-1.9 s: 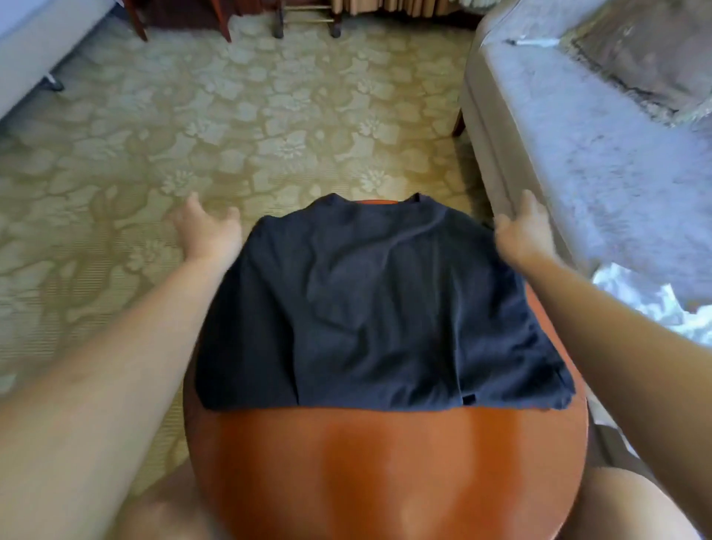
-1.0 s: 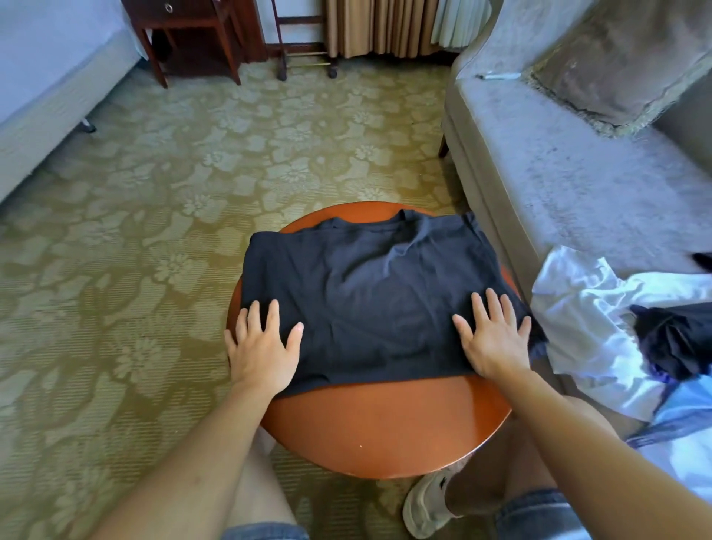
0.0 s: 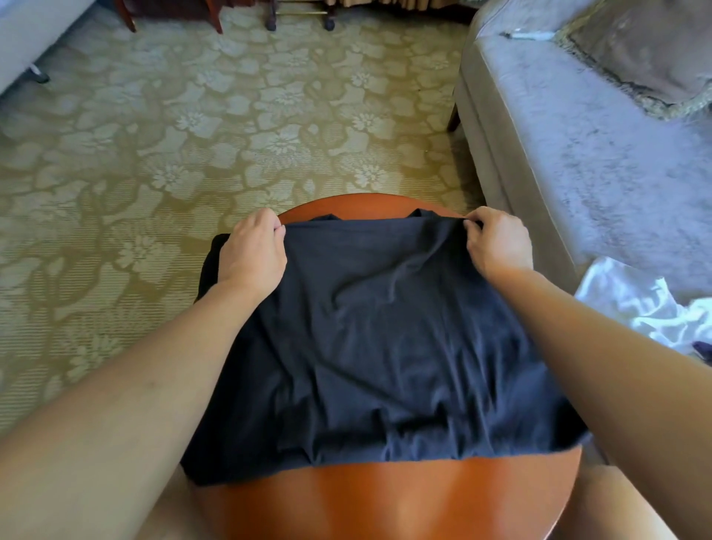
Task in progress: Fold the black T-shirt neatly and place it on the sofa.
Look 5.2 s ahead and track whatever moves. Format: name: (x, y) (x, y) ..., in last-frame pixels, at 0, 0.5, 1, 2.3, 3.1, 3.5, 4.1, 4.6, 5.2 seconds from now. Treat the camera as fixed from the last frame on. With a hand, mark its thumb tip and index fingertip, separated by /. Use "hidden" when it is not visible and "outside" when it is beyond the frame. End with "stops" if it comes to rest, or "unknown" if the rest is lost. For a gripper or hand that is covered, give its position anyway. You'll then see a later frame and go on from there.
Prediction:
black T-shirt: (380, 340) (377, 336) (373, 331) (385, 361) (391, 364) (398, 369) (389, 365) (334, 369) (436, 414)
left hand: (277, 224)/(274, 234) (275, 220)/(271, 224) (244, 315)/(200, 287) (254, 385)/(194, 368) (253, 381)/(182, 355) (277, 396)/(217, 331) (259, 384)/(280, 340) (195, 388)/(187, 334) (445, 320)/(412, 216)
right hand: (470, 219)/(470, 223) (470, 207)/(478, 212) (483, 310)/(499, 282) (478, 373)/(497, 332) (474, 368)/(498, 329) (475, 373)/(500, 335) (466, 340)/(494, 304) (418, 354)/(448, 312) (536, 355)/(497, 347)

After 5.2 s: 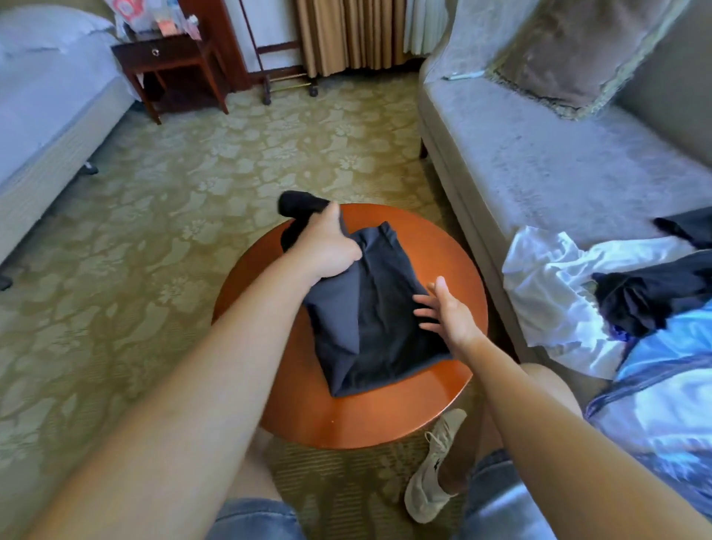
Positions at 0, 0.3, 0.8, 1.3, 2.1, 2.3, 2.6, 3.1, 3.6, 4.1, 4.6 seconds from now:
black T-shirt: (367, 312) (374, 279) (378, 302) (367, 302) (358, 294) (359, 300) (351, 299) (370, 312) (368, 326) (472, 319) outside
left hand: (358, 250)/(336, 199) (390, 286)/(361, 262) (364, 324)/(345, 295) (344, 326)/(329, 295) (385, 356)/(369, 313) (372, 368)/(359, 321) (344, 363)/(326, 308) (299, 278)/(258, 272) (295, 307)/(280, 277) (400, 293)/(391, 260) outside
right hand: (437, 278)/(424, 285) (424, 290)/(415, 290) (410, 295)/(417, 268) (390, 292)/(410, 251) (387, 302)/(397, 260) (410, 308)/(412, 288) (368, 299)/(372, 283) (406, 283)/(449, 264) (417, 313)/(436, 274) (602, 341)/(604, 300) unknown

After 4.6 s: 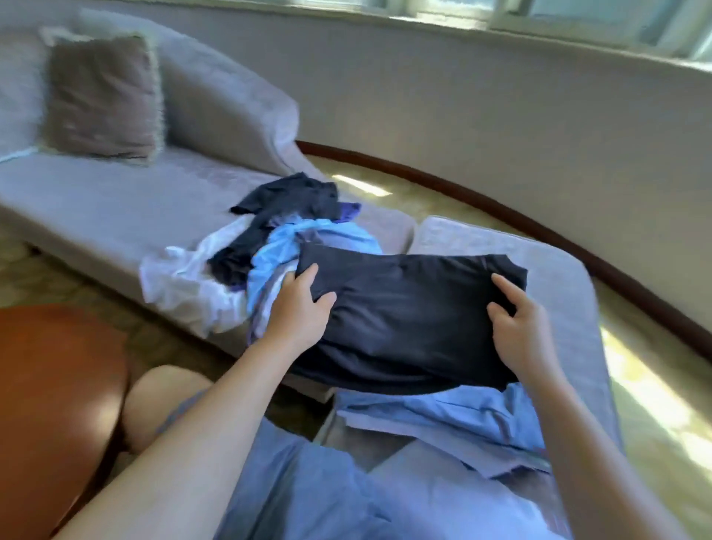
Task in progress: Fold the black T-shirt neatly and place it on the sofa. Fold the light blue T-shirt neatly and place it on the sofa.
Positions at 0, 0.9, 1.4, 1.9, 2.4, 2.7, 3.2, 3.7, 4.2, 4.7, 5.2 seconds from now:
black T-shirt: (406, 321) (430, 405) (430, 405) (430, 405) (430, 405) (430, 405) hidden hidden hidden hidden hidden
light blue printed T-shirt: (291, 247) (291, 247) (291, 247) (294, 270) (271, 243) (203, 228) outside outside outside outside outside
left hand: (331, 289)/(313, 261) (230, 289)/(216, 276) (207, 294)/(196, 286) (231, 290)/(222, 283) (254, 262)/(262, 263) (41, 188)/(40, 167) unknown
right hand: (491, 303)/(491, 272) (333, 313)/(326, 310) (292, 280)/(287, 265) (299, 265)/(297, 270) (297, 269)/(301, 272) (268, 241)/(270, 249) outside outside outside outside outside

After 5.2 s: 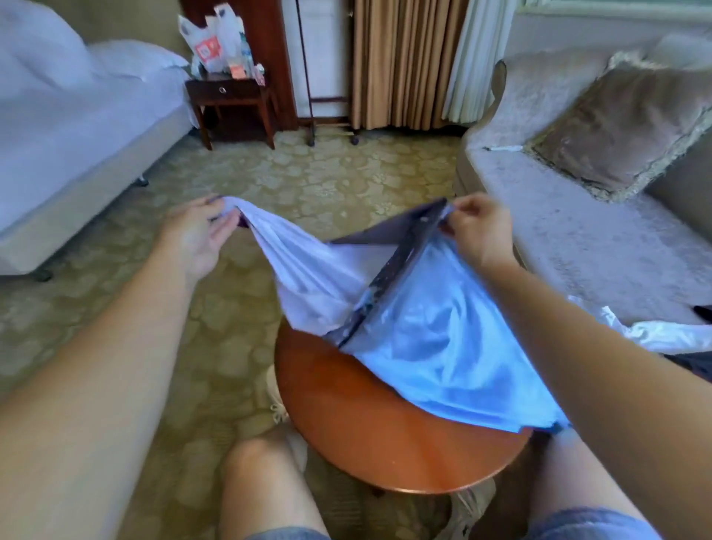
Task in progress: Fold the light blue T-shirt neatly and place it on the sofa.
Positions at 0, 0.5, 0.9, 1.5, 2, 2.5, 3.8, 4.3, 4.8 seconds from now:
light blue printed T-shirt: (406, 317) (407, 330) (412, 348) (414, 348) (410, 338) (414, 349) (439, 253) (418, 177) (399, 113)
left hand: (223, 203)/(219, 196) (320, 247)/(325, 244) (361, 298)/(355, 309) (360, 323)/(351, 329) (308, 288)/(308, 290) (339, 301)/(342, 304) unknown
right hand: (446, 219)/(442, 215) (518, 344)/(513, 344) (481, 363)/(496, 382) (517, 384)/(514, 382) (549, 390)/(545, 395) (523, 398)/(522, 397) unknown

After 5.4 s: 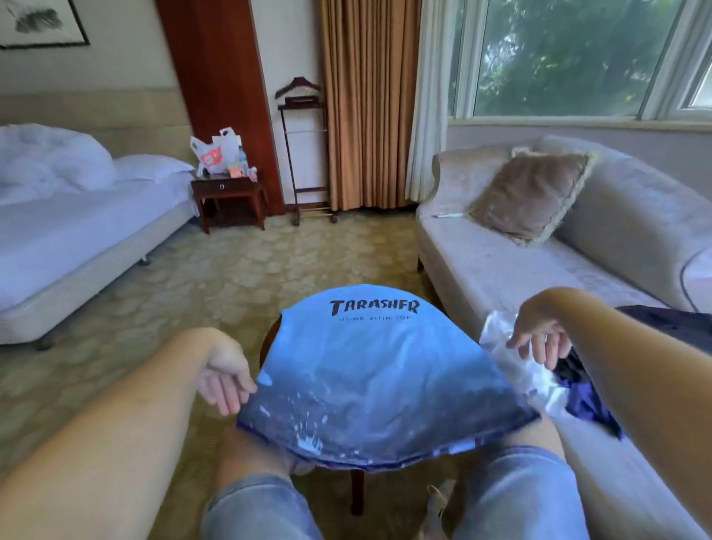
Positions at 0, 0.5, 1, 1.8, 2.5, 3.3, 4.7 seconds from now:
light blue printed T-shirt: (378, 373) (378, 373) (364, 378) (368, 379) (367, 378) (381, 387) (395, 370)
left hand: (252, 391)/(241, 403) (328, 348)/(315, 333) (333, 361)/(313, 344) (338, 374)/(319, 356) (332, 358)/(317, 342) (306, 358)/(289, 346) (262, 347)/(246, 335)
right hand: (516, 346)/(532, 358) (384, 338)/(397, 321) (372, 352)/(387, 334) (412, 373)/(422, 352) (373, 351)/(387, 333) (352, 352)/(362, 332) (345, 333)/(359, 315)

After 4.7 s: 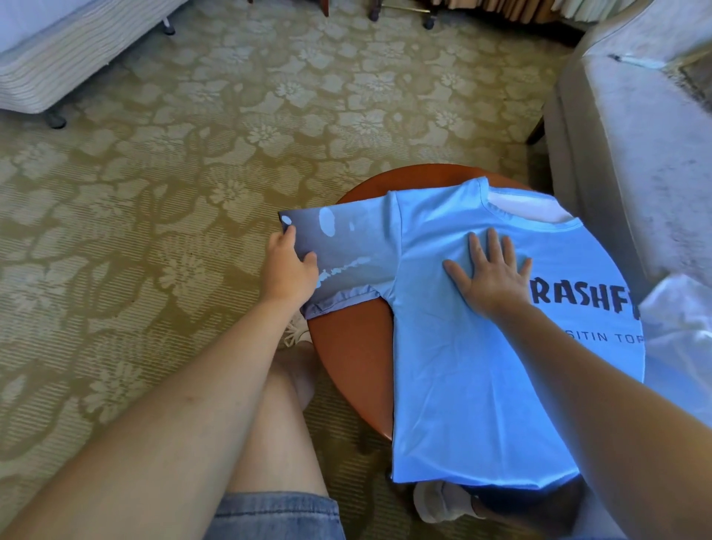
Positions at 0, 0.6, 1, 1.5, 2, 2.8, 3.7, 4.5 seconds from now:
light blue printed T-shirt: (506, 340) (468, 330) (471, 341) (455, 331) (454, 336) (457, 332) (466, 333) (451, 342)
left hand: (311, 250)/(287, 220) (250, 226)/(217, 166) (427, 264)/(388, 170) (417, 292)/(383, 246) (392, 301)/(365, 255) (561, 308)/(546, 266) (499, 275)/(483, 231) (413, 279)/(367, 231)
right hand: (447, 261)/(474, 232) (364, 249)/(397, 218) (453, 286)/(479, 259) (489, 298)/(518, 273) (466, 307)/(494, 280) (651, 303)/(654, 302) (525, 329)/(541, 281) (532, 286)/(541, 264)

